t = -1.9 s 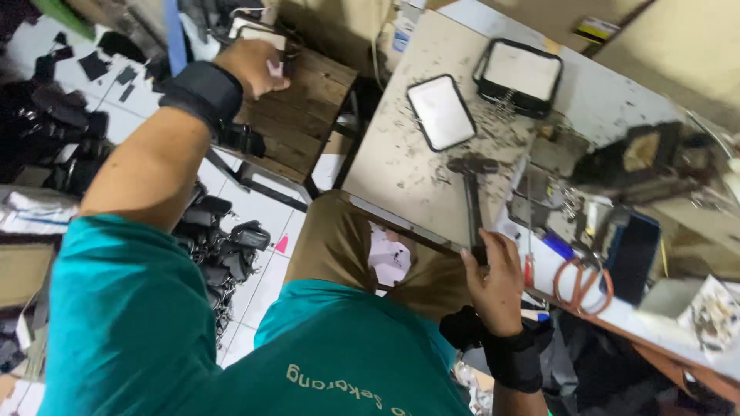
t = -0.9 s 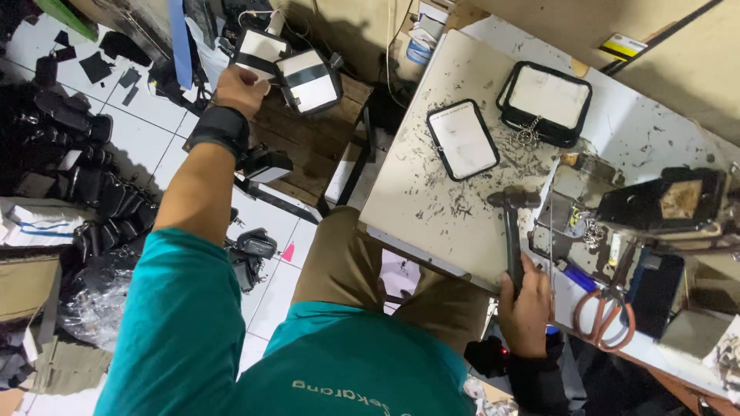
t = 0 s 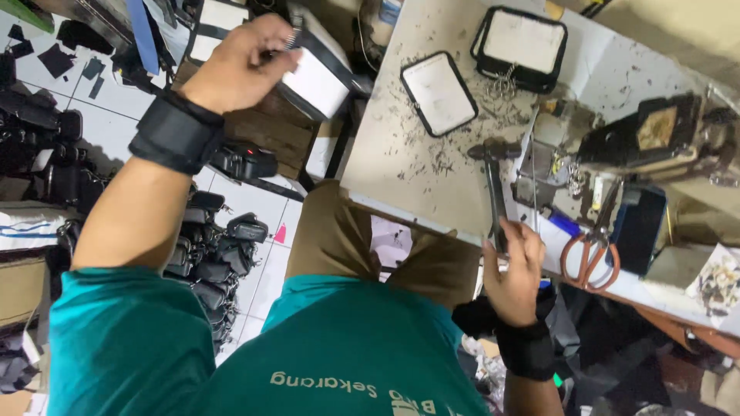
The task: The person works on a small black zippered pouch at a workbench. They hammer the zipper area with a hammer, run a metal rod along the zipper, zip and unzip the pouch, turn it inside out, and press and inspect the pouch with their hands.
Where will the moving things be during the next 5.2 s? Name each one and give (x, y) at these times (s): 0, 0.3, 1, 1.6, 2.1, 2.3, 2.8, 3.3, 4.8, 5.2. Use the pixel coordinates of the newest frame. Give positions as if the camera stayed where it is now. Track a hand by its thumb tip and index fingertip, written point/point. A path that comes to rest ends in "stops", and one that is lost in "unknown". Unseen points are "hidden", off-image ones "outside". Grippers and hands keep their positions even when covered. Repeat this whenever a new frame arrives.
dark metal hammer: (495, 188) (501, 188) (516, 188) stops
white-lined zippered pouch body: (317, 72) (448, 208) (422, 185) (414, 176) stops
left hand: (297, 59)/(294, 53) (427, 172)/(440, 166) (393, 217)/(414, 201) (401, 213)/(404, 205) (404, 201)/(402, 195) (403, 199)/(401, 194) (404, 194)/(394, 199) (405, 193)/(393, 194) (414, 159)/(401, 137) (405, 143)/(413, 139)
right hand: (487, 243)/(500, 222) (451, 242)/(488, 200) (444, 223)/(458, 196) (413, 215)/(410, 203) (418, 205)/(420, 206) (420, 204)/(425, 208) (422, 204)/(430, 209) (422, 200)/(427, 206) (434, 179)/(438, 160) (435, 167)/(439, 141)

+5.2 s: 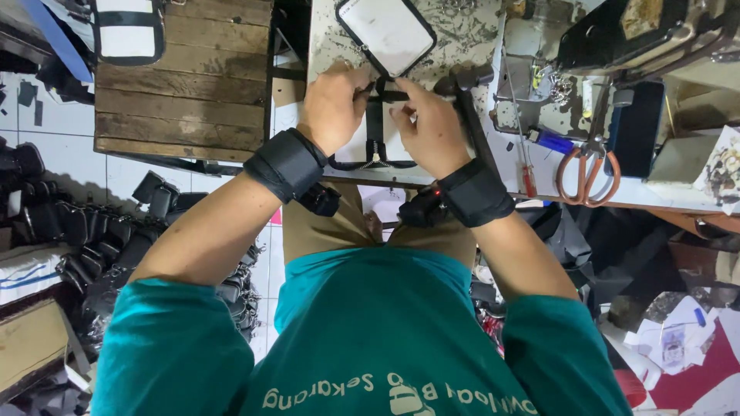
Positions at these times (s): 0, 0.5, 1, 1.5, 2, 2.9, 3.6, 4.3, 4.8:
dark metal hammer: (468, 113) (468, 113) (468, 113) (468, 113) (468, 113) (386, 124) (406, 131) (387, 157) (404, 153)
left hand: (360, 91)/(368, 85) (368, 98)/(370, 96) (364, 119)/(362, 124) (362, 125)/(367, 130) (340, 124)/(334, 113) (351, 140)/(322, 103) (352, 138)/(318, 103) (347, 130)/(319, 90) (346, 127)/(320, 87)
right hand: (397, 111)/(396, 81) (400, 101)/(388, 101) (401, 123)/(400, 130) (392, 126)/(379, 123) (455, 123)/(454, 96) (407, 145)/(400, 117) (424, 153)/(419, 117) (412, 182)/(402, 148) (434, 178)/(419, 146)

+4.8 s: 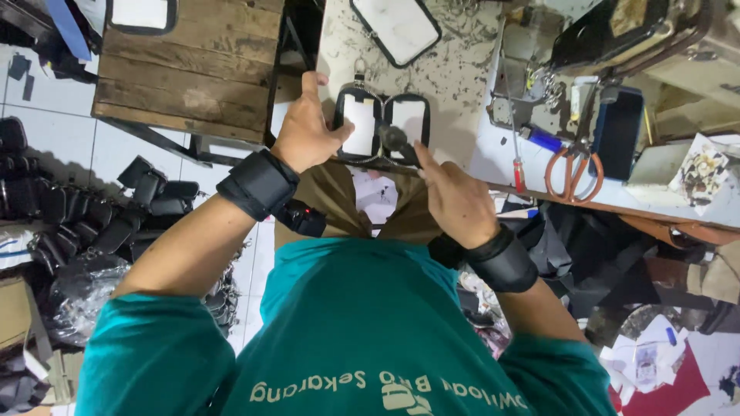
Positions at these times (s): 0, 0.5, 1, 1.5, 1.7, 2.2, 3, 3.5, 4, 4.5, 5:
dark metal hammer: (407, 151) (488, 105) (516, 99) (511, 117) (525, 120) (565, 115) stops
white-lined zippered pouch body: (382, 126) (397, 125) (397, 125) (397, 125) (397, 125) (397, 125) (401, 119) (454, 150) (452, 163) stops
black pouch panel with white backing: (395, 23) (395, 23) (418, 5) (420, 15) outside (703, 98) (541, 210) (652, 292) (698, 335) hidden hidden
left hand: (351, 125)/(327, 85) (366, 50)/(346, 15) (379, 1)/outside (373, 19)/outside (396, 1)/outside (474, 84)/(447, 78) (387, 90)/(383, 55) (407, 111)/(427, 77) (385, 108)/(417, 82) stops
right hand: (433, 180)/(421, 147) (493, 145)/(492, 105) (510, 150)/(515, 104) (501, 152)/(506, 118) (498, 137)/(515, 106) (479, 97)/(494, 68) (519, 140)/(509, 138) (502, 141)/(495, 134) (498, 148)/(497, 138) (507, 146)/(500, 138) (499, 146)/(494, 139)

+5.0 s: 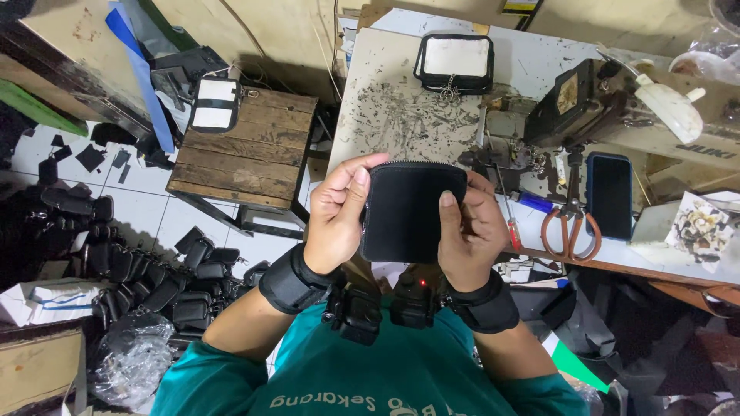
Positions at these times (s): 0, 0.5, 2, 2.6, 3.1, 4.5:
white-lined zippered pouch body: (413, 210) (411, 212) (392, 212) (393, 212) (405, 223) (387, 217)
black pouch panel with white backing: (412, 215) (410, 217) (393, 216) (394, 217) (406, 226) (388, 219)
left hand: (357, 167)/(378, 150) (377, 179)/(379, 148) (353, 177)/(355, 158) (354, 176)/(355, 159) (404, 189)/(398, 166) (401, 180)/(402, 176)
right hand: (452, 195)/(448, 190) (448, 195)/(444, 191) (435, 191)/(446, 202) (442, 187)/(454, 200) (423, 190)/(427, 176) (426, 197)/(431, 196)

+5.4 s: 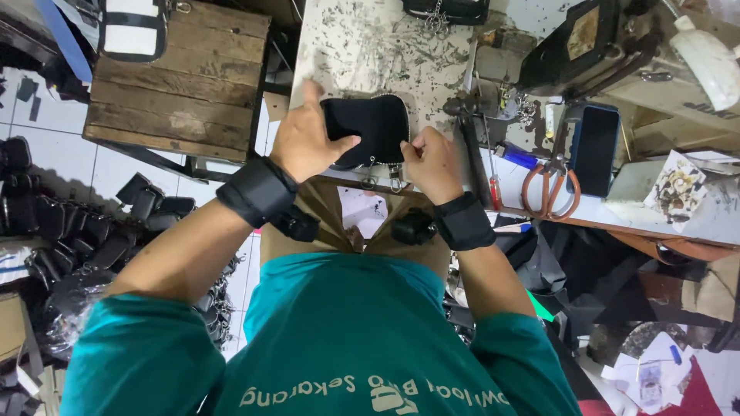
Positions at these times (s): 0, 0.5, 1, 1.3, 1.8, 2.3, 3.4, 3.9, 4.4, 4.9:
dark metal hammer: (471, 141) (464, 129) (386, 113) (392, 110) (411, 124) (409, 152) (381, 160) (384, 133) (381, 116) (398, 115)
left hand: (359, 138)/(318, 97) (349, 135)/(333, 91) (350, 137)/(333, 75) (349, 133)/(334, 69) (349, 131)/(335, 66) (349, 129)/(330, 70) (351, 130)/(329, 73) (347, 145)/(331, 85) (348, 143)/(338, 91) (348, 140)/(335, 81)
right hand: (404, 144)/(419, 154) (466, 148)/(472, 136) (398, 133)/(400, 104) (408, 131)/(411, 102) (421, 146)/(423, 119) (427, 177)/(430, 144) (408, 186)/(402, 152) (405, 155)/(406, 124) (398, 133)/(402, 101) (413, 135)/(418, 108)

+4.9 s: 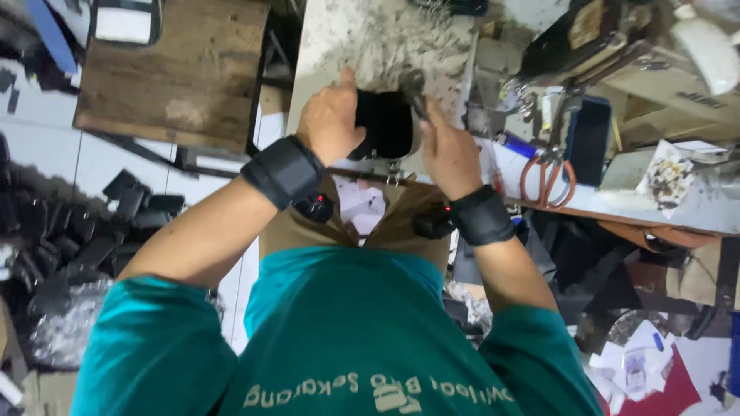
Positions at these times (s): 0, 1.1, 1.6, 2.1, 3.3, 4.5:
dark metal hammer: (419, 104) (421, 158) (468, 111) (470, 97) stops
white-lined zippered pouch body: (377, 124) (373, 125) (373, 107) (387, 116) (401, 119) (429, 150)
black pouch panel with white backing: (379, 124) (375, 125) (373, 107) (387, 116) (400, 158) (426, 167)
left hand: (357, 130)/(346, 68) (358, 127)/(344, 84) (349, 94)/(343, 64) (382, 73)/(397, 61) (386, 80)/(395, 56) (369, 97)/(399, 86)
right hand: (424, 127)/(429, 99) (427, 179)/(431, 148) (468, 133)/(471, 104) (437, 121)/(443, 92) (438, 142)/(445, 141) (481, 127)/(483, 125)

